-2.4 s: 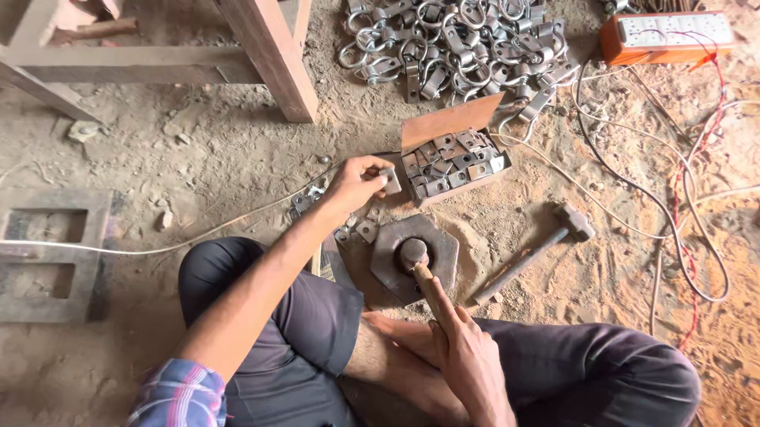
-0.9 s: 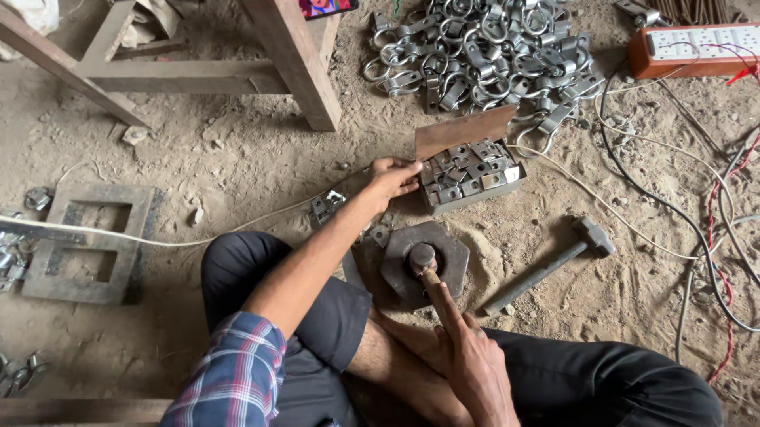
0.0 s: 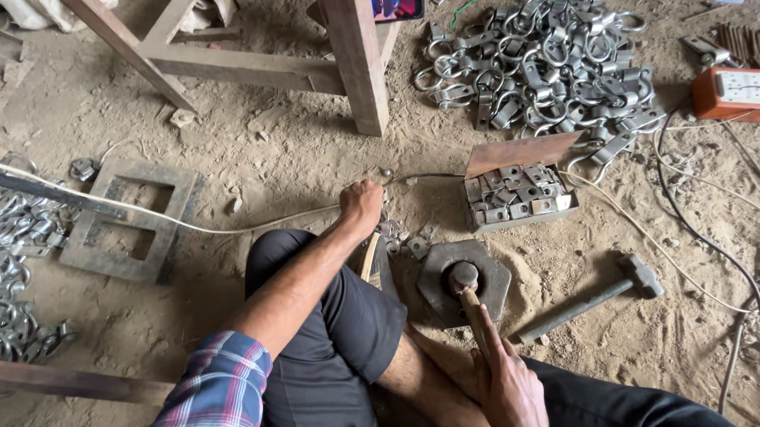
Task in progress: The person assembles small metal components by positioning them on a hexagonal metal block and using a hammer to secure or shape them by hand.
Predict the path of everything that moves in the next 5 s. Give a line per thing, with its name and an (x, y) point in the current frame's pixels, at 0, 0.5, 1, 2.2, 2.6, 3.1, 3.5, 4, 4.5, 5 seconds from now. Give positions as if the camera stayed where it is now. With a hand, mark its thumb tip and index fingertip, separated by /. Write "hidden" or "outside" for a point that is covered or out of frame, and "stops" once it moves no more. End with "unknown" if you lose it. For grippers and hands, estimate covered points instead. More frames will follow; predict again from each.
small metal plate with hole: hidden hidden (393, 181) (446, 219) (450, 224) (450, 225) (449, 232) (451, 226) (450, 243) (451, 245)
left hand: (370, 194)/(368, 204) (369, 198)/(367, 208) (389, 182)/(382, 179) (449, 227)/(450, 221) (445, 232)/(451, 232) (455, 234)/(455, 229) (458, 243)/(453, 235) (451, 228)/(454, 226) (455, 245)/(454, 235) (456, 239)/(452, 231)

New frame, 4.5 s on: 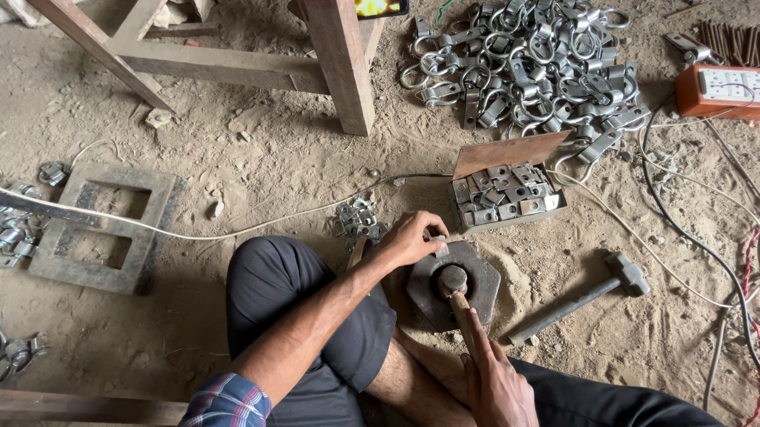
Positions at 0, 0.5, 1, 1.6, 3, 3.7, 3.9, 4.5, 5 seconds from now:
ball-peen hammer with wooden handle: (463, 308) (463, 304) (490, 258) (448, 258) (490, 277) stops
left hand: (444, 247)/(443, 237) (445, 241)/(441, 233) (423, 192)/(423, 197) (417, 196)/(418, 194) (441, 259)/(443, 230) (443, 255)/(447, 231) (442, 254)/(451, 232) (442, 258)/(444, 230) (442, 261)/(433, 230)
right hand: (465, 358)/(477, 305) (467, 352)/(474, 306) (481, 309)/(497, 269) (449, 297)/(458, 253) (486, 327)/(499, 284) (487, 329)/(503, 281) stops

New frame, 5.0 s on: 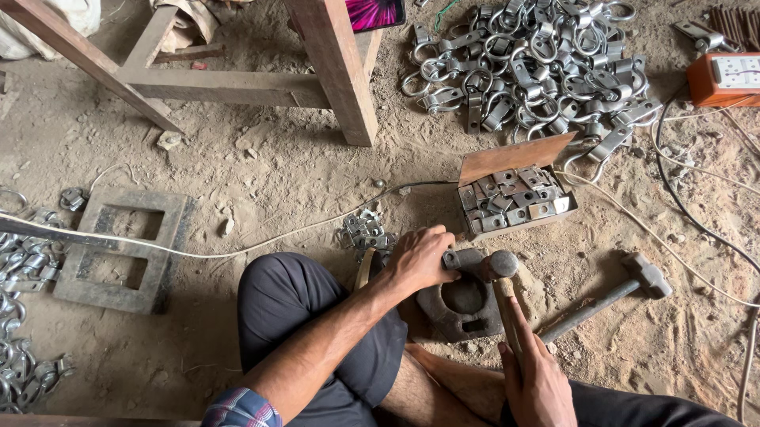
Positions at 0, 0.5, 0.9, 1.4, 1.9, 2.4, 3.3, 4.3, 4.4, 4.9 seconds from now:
ball-peen hammer with wooden handle: (505, 294) (506, 294) (505, 295) (506, 294) (506, 294) (506, 294) (505, 296) (488, 268) (464, 281) (482, 285)
left hand: (454, 277)/(443, 246) (453, 275)/(440, 250) (455, 275)/(442, 250) (452, 277)/(439, 250) (452, 278)/(438, 252) (453, 274)/(440, 250) (442, 237)/(440, 233) (402, 190)/(403, 160) (403, 193)/(401, 161) (447, 242)/(445, 241)
right hand: (503, 346)/(517, 293) (502, 345)/(517, 293) (502, 346)/(516, 294) (502, 345)/(517, 293) (502, 345)/(518, 294) (504, 345)/(520, 293) (496, 346)/(518, 294) (479, 313)/(489, 274) (466, 326)/(472, 280) (487, 335)/(495, 286)

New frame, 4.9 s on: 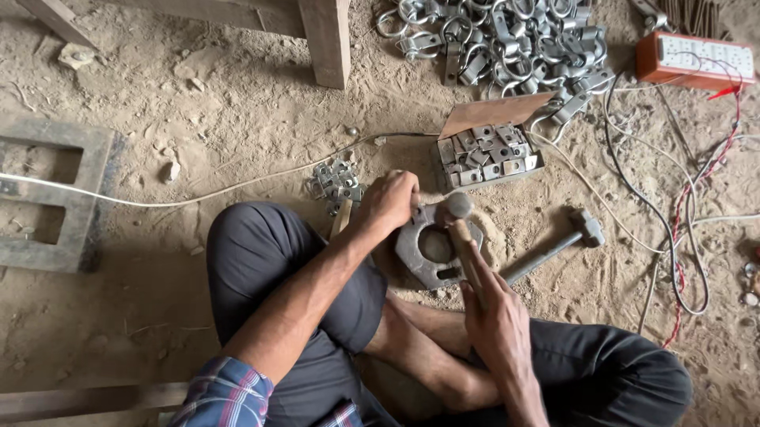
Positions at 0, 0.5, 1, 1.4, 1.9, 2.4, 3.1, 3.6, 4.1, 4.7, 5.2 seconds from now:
ball-peen hammer with wooden handle: (461, 237) (473, 255) (484, 263) (487, 254) (478, 253) (481, 230) (470, 246) (478, 246) (475, 249) (496, 230) (454, 238)
small metal plate with hole: (420, 216) (431, 219) (437, 225) (448, 219) (433, 213) (426, 215) (421, 217) (423, 209) (418, 208) (425, 217) (419, 207)
left hand: (411, 195)/(409, 194) (428, 231)/(423, 207) (422, 237)/(426, 217) (435, 236)/(439, 201) (422, 218)/(416, 192) (385, 176)/(396, 164) (415, 220)/(421, 205) (425, 219)/(416, 201) (422, 210)/(414, 202) (395, 184)/(395, 185) (405, 208)/(415, 200)
right hand: (463, 284)/(474, 238) (470, 302)/(483, 258) (478, 309)/(495, 266) (482, 300)/(497, 261) (474, 297)/(486, 258) (470, 274)/(488, 235) (473, 297)/(483, 250) (475, 296)/(486, 249) (473, 294)/(485, 251) (488, 281)/(508, 241) (456, 288)/(463, 240)

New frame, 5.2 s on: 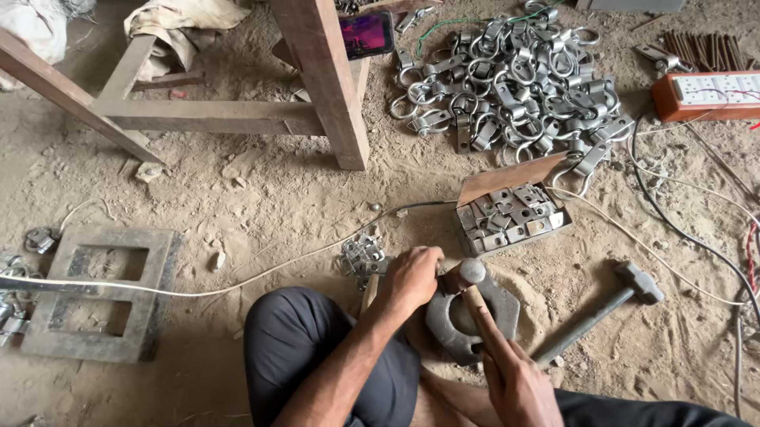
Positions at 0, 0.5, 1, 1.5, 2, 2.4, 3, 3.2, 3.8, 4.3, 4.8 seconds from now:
ball-peen hammer with wooden handle: (474, 301) (475, 304) (499, 318) (472, 332) (469, 331) (469, 329) (469, 330) (471, 330) (479, 329) (479, 294) (464, 303)
left hand: (428, 271)/(437, 262) (442, 291)/(443, 266) (434, 286)/(441, 265) (435, 291)/(440, 268) (434, 288)/(439, 268) (432, 287)/(437, 267) (434, 289)/(437, 269) (436, 290)/(439, 266) (422, 249)/(425, 243) (404, 242)/(413, 216) (435, 281)/(447, 259)
right hand: (482, 353)/(483, 302) (483, 355)/(483, 304) (506, 372)/(511, 325) (491, 382)/(479, 330) (490, 382)/(481, 331) (492, 382)/(481, 331) (493, 383)/(481, 332) (491, 381)/(483, 332) (493, 378)/(489, 333) (474, 345)/(488, 303) (464, 356)/(469, 309)

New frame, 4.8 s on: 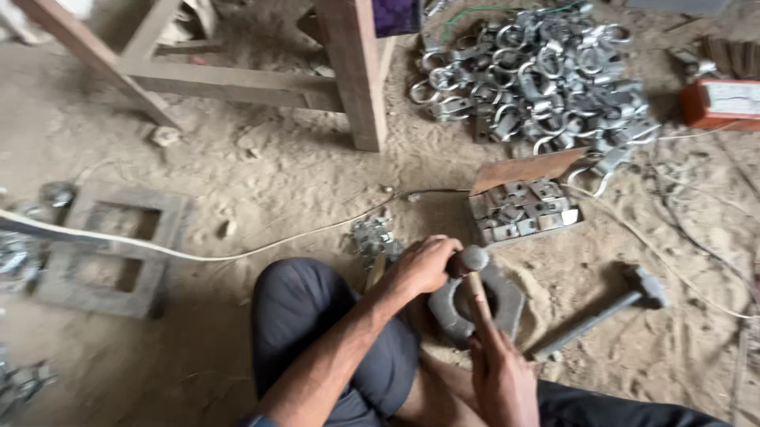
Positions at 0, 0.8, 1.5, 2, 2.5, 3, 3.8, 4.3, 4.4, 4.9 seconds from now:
ball-peen hammer with wooden handle: (475, 289) (500, 309) (494, 311) (500, 308) (500, 308) (500, 309) (501, 310) stops
left hand: (446, 267)/(459, 245) (453, 260)/(451, 250) (450, 260)/(446, 248) (450, 261)/(448, 250) (454, 261)/(458, 250) (452, 260)/(456, 249) (453, 260)/(455, 252) (445, 247)/(453, 257) (446, 248)/(454, 255) (453, 254)/(455, 242)
right hand: (472, 341)/(480, 296) (500, 363)/(508, 313) (497, 362)/(504, 314) (502, 361)/(511, 313) (502, 360)/(512, 312) (502, 360)/(512, 310) (503, 360)/(511, 311) (503, 360)/(512, 311) (504, 361)/(513, 310) (509, 358)/(517, 305)

